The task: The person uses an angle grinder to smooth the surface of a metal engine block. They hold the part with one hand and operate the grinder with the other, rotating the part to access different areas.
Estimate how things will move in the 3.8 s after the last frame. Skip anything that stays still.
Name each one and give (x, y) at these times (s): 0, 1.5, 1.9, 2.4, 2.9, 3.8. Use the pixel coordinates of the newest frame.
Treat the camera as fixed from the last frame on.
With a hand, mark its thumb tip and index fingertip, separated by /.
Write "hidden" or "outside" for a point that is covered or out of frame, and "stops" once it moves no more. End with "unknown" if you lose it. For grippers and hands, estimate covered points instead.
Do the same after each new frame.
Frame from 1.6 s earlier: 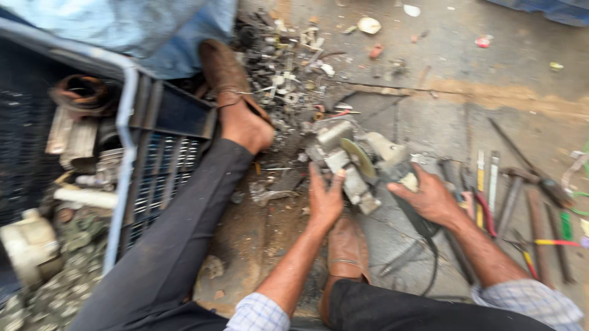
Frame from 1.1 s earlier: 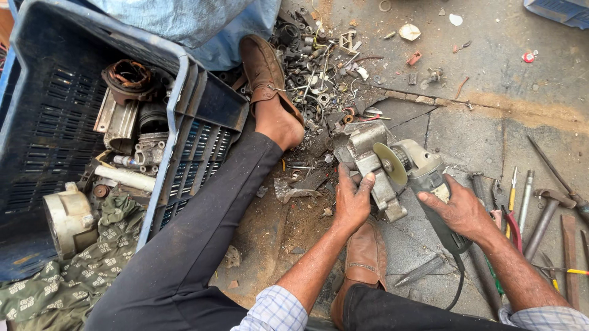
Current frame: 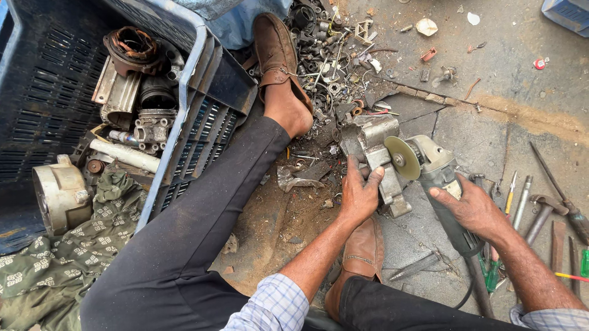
metal engine block: (375, 164) (384, 157) (388, 162) (389, 162) (387, 163) (380, 162)
angle grinder: (442, 184) (451, 192) (445, 190) (438, 183) stops
left hand: (380, 169)/(367, 158) (385, 180)/(382, 175) (390, 183)/(386, 173) (392, 184)/(387, 174) (390, 184)/(388, 179) (387, 181)/(384, 174)
right hand: (431, 191)/(452, 177) (447, 200)/(450, 194) (446, 201)/(456, 189) (440, 195)/(442, 188) (432, 194)/(447, 178) (430, 194)/(456, 176)

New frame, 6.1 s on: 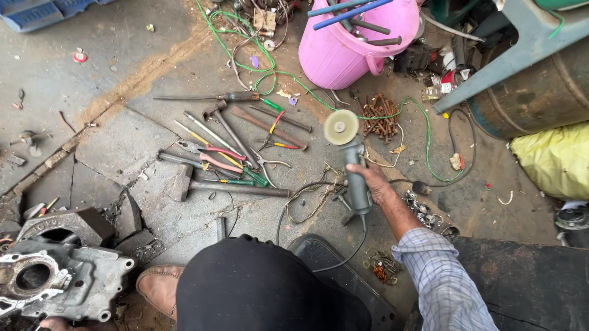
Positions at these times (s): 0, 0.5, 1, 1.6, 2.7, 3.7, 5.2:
metal engine block: hidden (48, 262) (69, 272) (61, 286) (18, 297) (54, 254) (14, 248)
angle grinder: (352, 164) (351, 159) (348, 140) (338, 151) (346, 155) stops
right hand: (350, 165)/(351, 164) (352, 146)/(341, 153) (336, 130)/(333, 131) (321, 157)/(336, 145) (202, 202)/(206, 186) (344, 235)/(346, 230) unknown

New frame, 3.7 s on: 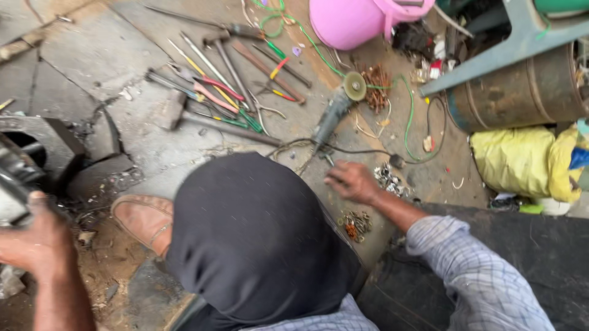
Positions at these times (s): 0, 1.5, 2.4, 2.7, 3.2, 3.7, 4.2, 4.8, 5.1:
metal engine block: (14, 179) outside outside outside outside outside outside stops
small dark tool with a round pale end: (331, 164) hidden outside outside outside outside outside outside outside
left hand: (42, 203)/(4, 217) (28, 184)/outside outside outside outside outside (1, 185)/outside outside (2, 182)/outside

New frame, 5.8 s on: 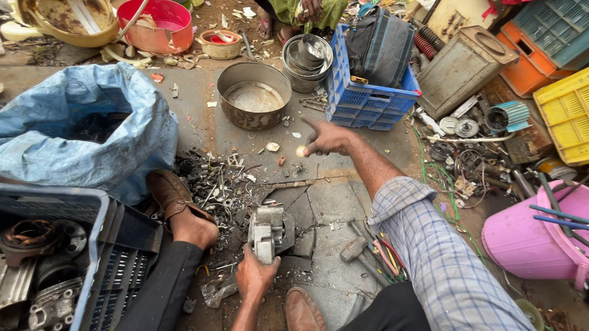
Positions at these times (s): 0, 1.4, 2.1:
small dark tool with a round pale end: (305, 149) (322, 137) outside
left hand: (278, 259)/(251, 245) (280, 256)/(256, 240) (342, 259)/(324, 240)
right hand: (307, 152)/(308, 113) (323, 143)/(329, 101) outside

